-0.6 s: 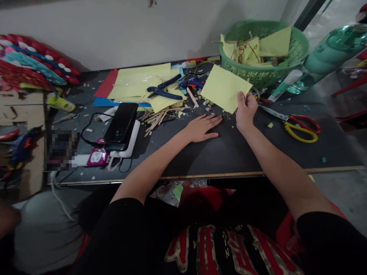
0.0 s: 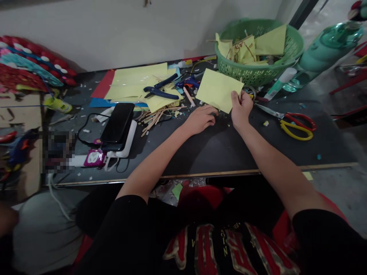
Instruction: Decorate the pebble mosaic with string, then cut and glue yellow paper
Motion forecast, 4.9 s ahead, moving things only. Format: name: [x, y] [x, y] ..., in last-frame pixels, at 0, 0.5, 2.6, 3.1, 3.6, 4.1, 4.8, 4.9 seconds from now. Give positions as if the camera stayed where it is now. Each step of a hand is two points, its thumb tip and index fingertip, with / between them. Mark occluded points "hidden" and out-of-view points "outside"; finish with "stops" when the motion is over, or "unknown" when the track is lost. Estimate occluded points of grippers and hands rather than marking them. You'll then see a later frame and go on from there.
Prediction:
small yellow paper sheet: [219, 90] [222, 91] [192, 128] [186, 125] stops
thin wooden stick: [241, 84] [243, 86] [241, 86] [218, 106] [212, 119] [213, 120] [211, 123] [211, 123]
left hand: [215, 123]/[214, 125] [213, 122]/[213, 125] [199, 123]/[198, 116] [198, 121]/[198, 118] [202, 132]/[204, 115] [201, 130]/[205, 119] [201, 125]/[204, 116] [201, 126]/[204, 117]
right hand: [235, 91]/[232, 97] [238, 90]/[232, 96] [236, 94]/[235, 102] [213, 108]/[212, 119] [211, 123]/[219, 130] [214, 115]/[219, 125] [184, 77]/[199, 74] [183, 86]/[198, 78]

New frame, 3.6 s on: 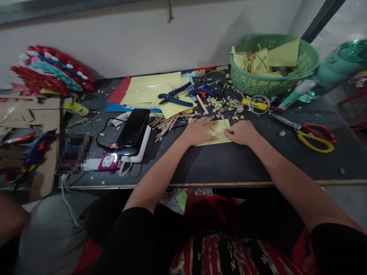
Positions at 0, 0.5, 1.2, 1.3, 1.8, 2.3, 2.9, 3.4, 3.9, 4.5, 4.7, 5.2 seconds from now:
thin wooden stick: [226, 127] [227, 127] [226, 130] [226, 130] [226, 130] [221, 134] [221, 133] [221, 132] [222, 134] stops
blue hot glue gun: [203, 91] [203, 91] [201, 88] [199, 90] [197, 47] [239, 112] [242, 107] stops
left hand: [216, 139]/[218, 122] [216, 137]/[219, 126] [215, 132]/[218, 123] [215, 133]/[218, 124] [215, 133]/[218, 124] [213, 141]/[212, 129] [212, 142]/[210, 129] [212, 131]/[208, 127] [213, 133]/[209, 131] [212, 133]/[209, 129] [212, 132]/[209, 129] [212, 130]/[215, 127]
right hand: [225, 130]/[233, 137] [229, 123]/[233, 133] [199, 86]/[213, 82] [197, 94]/[211, 86] [202, 63]/[214, 55] [240, 115]/[243, 106] [240, 114]/[246, 106] [241, 113]/[246, 104] [240, 114]/[243, 109] [242, 114]/[244, 109] [241, 113]/[243, 109] [240, 113]/[243, 106]

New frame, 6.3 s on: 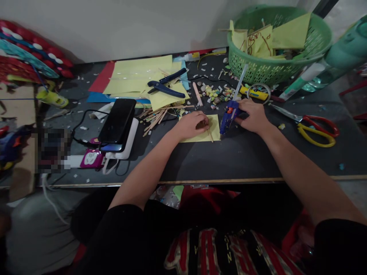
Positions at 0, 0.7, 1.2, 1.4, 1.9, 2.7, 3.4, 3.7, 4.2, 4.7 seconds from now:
thin wooden stick: [209, 131] [209, 132] [208, 132] [208, 132] [210, 131] [217, 129] [219, 115] [219, 117] [217, 119] [217, 124]
blue hot glue gun: [231, 115] [232, 116] [239, 103] [233, 105] [233, 105] [236, 103] stops
left hand: [207, 128]/[206, 125] [208, 127]/[207, 125] [204, 126]/[209, 127] [204, 124]/[208, 126] [206, 125]/[210, 125] [213, 123]/[215, 119] [211, 138]/[206, 102] stops
right hand: [234, 118]/[231, 113] [235, 115]/[233, 108] [244, 106]/[244, 93] [245, 105]/[241, 103] [245, 105]/[240, 103] [219, 131]/[214, 132] [228, 122]/[219, 120] [226, 123]/[217, 121] [225, 123]/[216, 123] [221, 128]/[216, 126]

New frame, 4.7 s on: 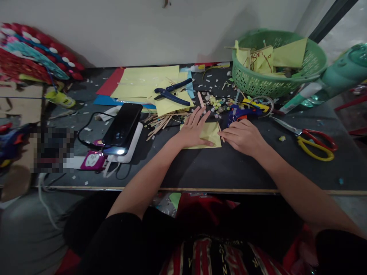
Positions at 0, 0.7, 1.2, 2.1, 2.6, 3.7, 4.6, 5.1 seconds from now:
left hand: [215, 147]/[211, 112] [214, 147]/[212, 116] [214, 147]/[212, 116] [213, 146]/[212, 117] [213, 146]/[213, 118] [213, 146]/[215, 121] stops

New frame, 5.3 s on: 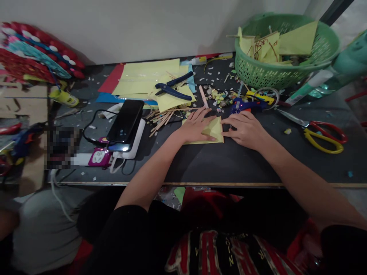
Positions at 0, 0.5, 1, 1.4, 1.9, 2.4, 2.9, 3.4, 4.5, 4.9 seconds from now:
left hand: [216, 140]/[216, 117] [215, 140]/[216, 117] [215, 137]/[212, 110] [217, 129]/[213, 118] [215, 131]/[209, 116] [211, 130]/[206, 119] [212, 131]/[207, 116] [208, 122]/[208, 118] [220, 134]/[215, 122] [219, 136]/[216, 123]
right hand: [230, 131]/[223, 135] [230, 129]/[222, 135] [246, 116]/[248, 91] [242, 117]/[237, 104] [242, 117]/[237, 106] [244, 113]/[239, 103] [247, 112]/[249, 102] [247, 111]/[249, 98] [225, 132]/[227, 135] [225, 132]/[225, 132]

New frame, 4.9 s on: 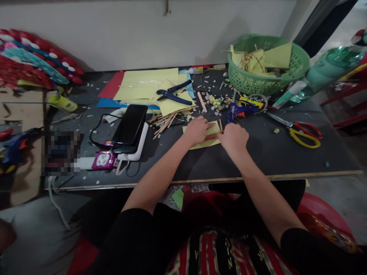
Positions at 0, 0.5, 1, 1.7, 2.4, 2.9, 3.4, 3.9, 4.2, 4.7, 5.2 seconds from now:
thin wooden stick: [221, 129] [221, 130] [220, 132] [221, 133] [221, 133] [218, 137] stops
blue hot glue gun: [236, 112] [236, 112] [236, 112] [236, 113] [237, 103] [245, 99] [236, 108] stops
right hand: [223, 133]/[223, 133] [221, 135]/[224, 134] [224, 134]/[222, 134] [238, 118]/[242, 108] [235, 111]/[240, 103] [241, 108]/[246, 104] [237, 116]/[240, 110] stops

